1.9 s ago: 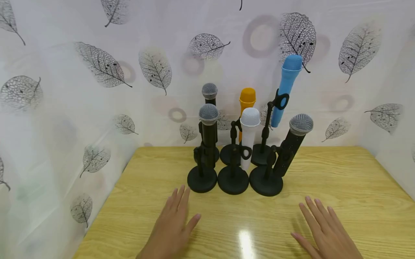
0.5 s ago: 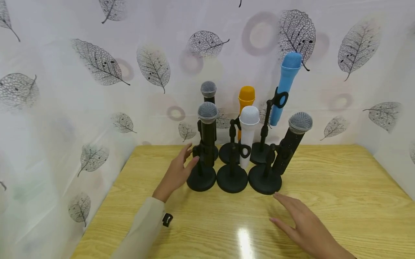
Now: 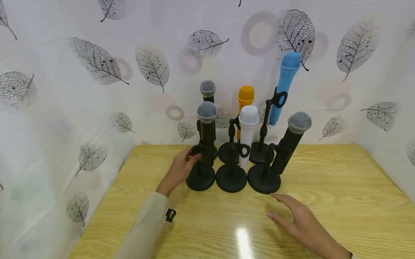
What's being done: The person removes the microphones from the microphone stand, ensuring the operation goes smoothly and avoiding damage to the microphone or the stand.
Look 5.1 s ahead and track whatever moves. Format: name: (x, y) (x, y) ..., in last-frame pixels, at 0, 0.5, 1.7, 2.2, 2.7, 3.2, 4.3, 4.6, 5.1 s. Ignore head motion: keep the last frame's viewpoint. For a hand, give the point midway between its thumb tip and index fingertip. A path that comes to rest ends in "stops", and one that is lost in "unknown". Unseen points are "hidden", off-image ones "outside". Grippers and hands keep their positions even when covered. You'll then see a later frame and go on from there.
black microphone with silver mesh head: (207, 134) (207, 135) (211, 149) (216, 156) (224, 165) (231, 168) (250, 175) (255, 176) (261, 178)
black round-base microphone stand: (199, 165) (199, 166) (200, 182) (203, 190) (210, 198) (215, 202) (229, 209) (232, 210) (236, 212)
left hand: (201, 152) (200, 152) (202, 169) (206, 178) (212, 186) (218, 191) (235, 197) (238, 199) (243, 201)
right hand: (269, 205) (270, 205) (270, 204) (269, 202) (269, 199) (267, 194) (261, 183) (258, 183) (256, 185)

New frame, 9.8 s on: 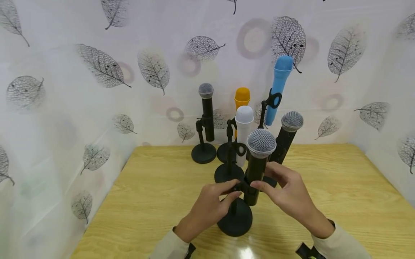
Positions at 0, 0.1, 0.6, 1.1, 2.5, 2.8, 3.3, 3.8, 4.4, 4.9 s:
black microphone with silver mesh head: (255, 168) (256, 168) (255, 167) (254, 166) (254, 159) (254, 158) (254, 157) (255, 154) (255, 151) (256, 148)
right hand: (253, 176) (252, 176) (252, 176) (251, 176) (252, 169) (251, 167) (251, 166) (252, 164) (253, 161) (253, 157)

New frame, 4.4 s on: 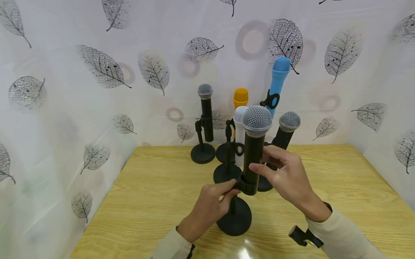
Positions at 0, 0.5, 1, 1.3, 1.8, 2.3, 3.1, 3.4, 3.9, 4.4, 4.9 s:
black microphone with silver mesh head: (253, 150) (254, 147) (261, 134) (260, 134) (285, 115) (291, 127) (286, 160) (284, 174) (288, 193) (298, 208) (309, 211)
black round-base microphone stand: (233, 206) (234, 205) (234, 206) (233, 205) (234, 206) (230, 206) (207, 202) (198, 198) (186, 191) (180, 187) (180, 187)
left hand: (240, 189) (241, 189) (240, 189) (240, 189) (241, 189) (236, 190) (208, 185) (197, 181) (183, 174) (176, 170) (176, 171)
right hand: (250, 160) (251, 156) (257, 147) (256, 146) (278, 127) (287, 138) (284, 167) (284, 176) (287, 192) (294, 204) (306, 203)

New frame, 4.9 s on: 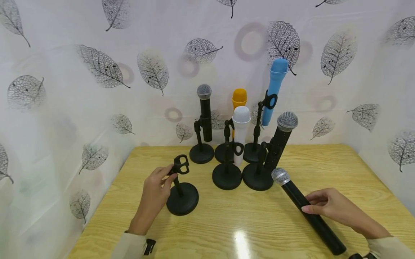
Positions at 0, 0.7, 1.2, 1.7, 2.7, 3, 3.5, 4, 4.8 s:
black microphone with silver mesh head: (307, 209) (313, 194) (312, 188) (310, 184) (307, 182) (307, 182) (303, 183) stops
black round-base microphone stand: (180, 186) (172, 181) (166, 173) (163, 166) (163, 161) stops
left hand: (175, 171) (167, 164) (160, 157) (157, 150) (156, 144) (155, 145) (156, 159) (185, 165) (196, 145)
right hand: (304, 202) (313, 189) (312, 182) (310, 179) (306, 179) (307, 179) (306, 178) (306, 172) (281, 188)

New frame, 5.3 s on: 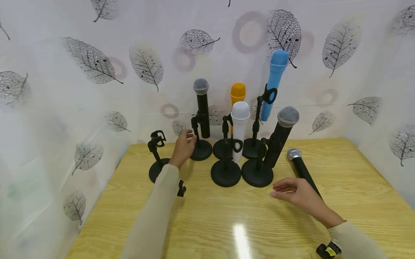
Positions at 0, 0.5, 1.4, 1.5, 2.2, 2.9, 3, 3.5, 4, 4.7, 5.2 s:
black microphone with gray mesh head: (203, 109) (203, 109) (202, 111) (202, 112) (201, 120) (199, 129) (199, 130) (201, 139) (205, 148) (220, 157) (228, 158)
black round-base microphone stand: (198, 138) (198, 138) (198, 141) (197, 142) (195, 152) (193, 162) (193, 163) (194, 173) (197, 183) (208, 193) (213, 195)
left hand: (194, 132) (195, 127) (196, 125) (196, 126) (194, 136) (192, 146) (192, 148) (194, 158) (198, 167) (210, 177) (216, 178)
right hand: (273, 190) (267, 193) (268, 193) (268, 193) (267, 193) (267, 193) (267, 192) (268, 191) (269, 190) (270, 185) (265, 180)

